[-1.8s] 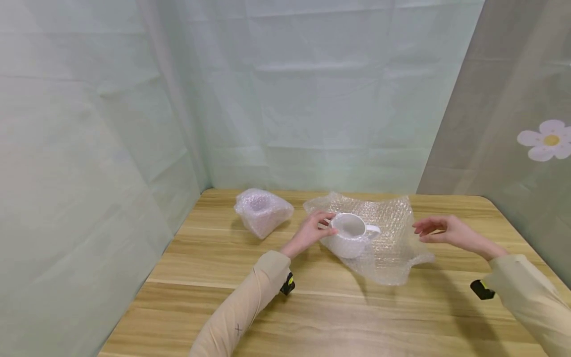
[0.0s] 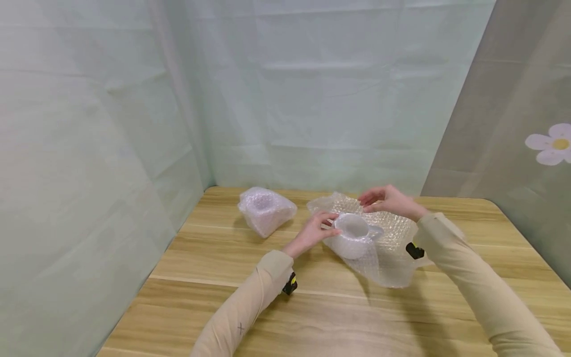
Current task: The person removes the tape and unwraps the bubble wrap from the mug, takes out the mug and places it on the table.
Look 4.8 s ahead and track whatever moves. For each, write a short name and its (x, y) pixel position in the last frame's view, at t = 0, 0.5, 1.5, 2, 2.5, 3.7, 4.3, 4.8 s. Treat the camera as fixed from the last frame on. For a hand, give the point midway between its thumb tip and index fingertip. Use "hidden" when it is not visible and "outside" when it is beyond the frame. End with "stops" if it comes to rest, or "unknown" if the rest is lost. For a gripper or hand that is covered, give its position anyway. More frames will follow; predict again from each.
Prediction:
left hand: (331, 225) (331, 224) (331, 225) (330, 222) (327, 223) (316, 221) (310, 233) (304, 240)
right hand: (353, 206) (355, 215) (354, 224) stops

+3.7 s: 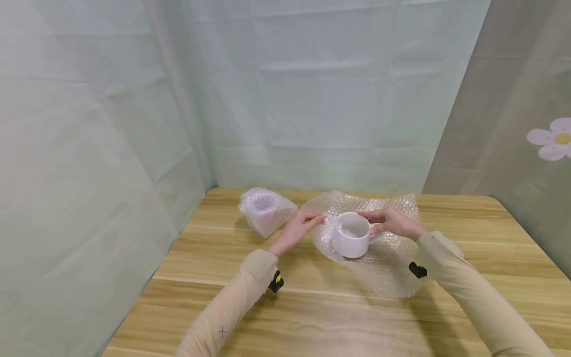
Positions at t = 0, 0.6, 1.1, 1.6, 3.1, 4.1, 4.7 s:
left hand: (316, 221) (310, 233) (304, 239) (298, 250) (292, 255) stops

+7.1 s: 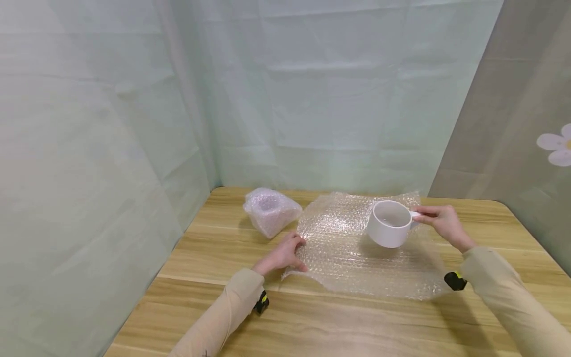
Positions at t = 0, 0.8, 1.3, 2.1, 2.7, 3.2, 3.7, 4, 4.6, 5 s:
white ceramic mug: (390, 224) (424, 220) (441, 220) (460, 220) (459, 229) (460, 231) stops
right hand: (405, 214) (441, 212) (456, 213) (475, 214) (474, 221) (474, 225) (476, 227) (476, 226) (479, 218) (474, 207)

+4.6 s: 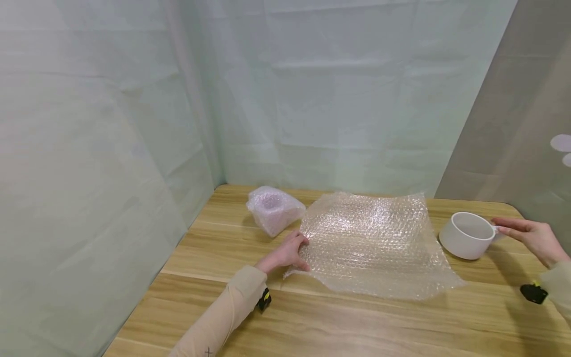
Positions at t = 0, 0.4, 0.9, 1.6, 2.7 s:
left hand: (300, 258) (299, 258) (299, 257) (300, 246) unknown
right hand: (487, 221) (482, 210) (453, 211) (431, 211) unknown

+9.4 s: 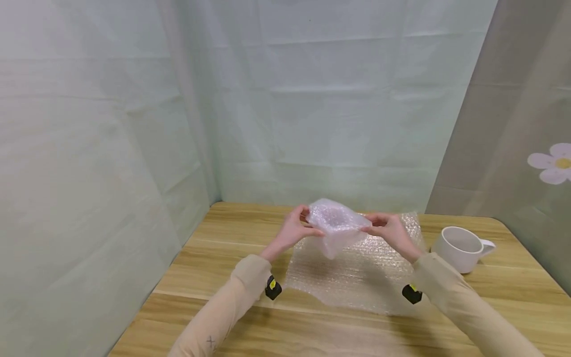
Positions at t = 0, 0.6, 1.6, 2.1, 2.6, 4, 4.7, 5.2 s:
bubble-wrapped mug: (336, 226) (347, 232) (352, 239) stops
left hand: (309, 225) (320, 230) (325, 239) (326, 241) (326, 241) (326, 241) stops
right hand: (352, 225) (363, 232) (368, 239) (370, 240) (370, 240) (355, 227) (347, 232) (347, 234)

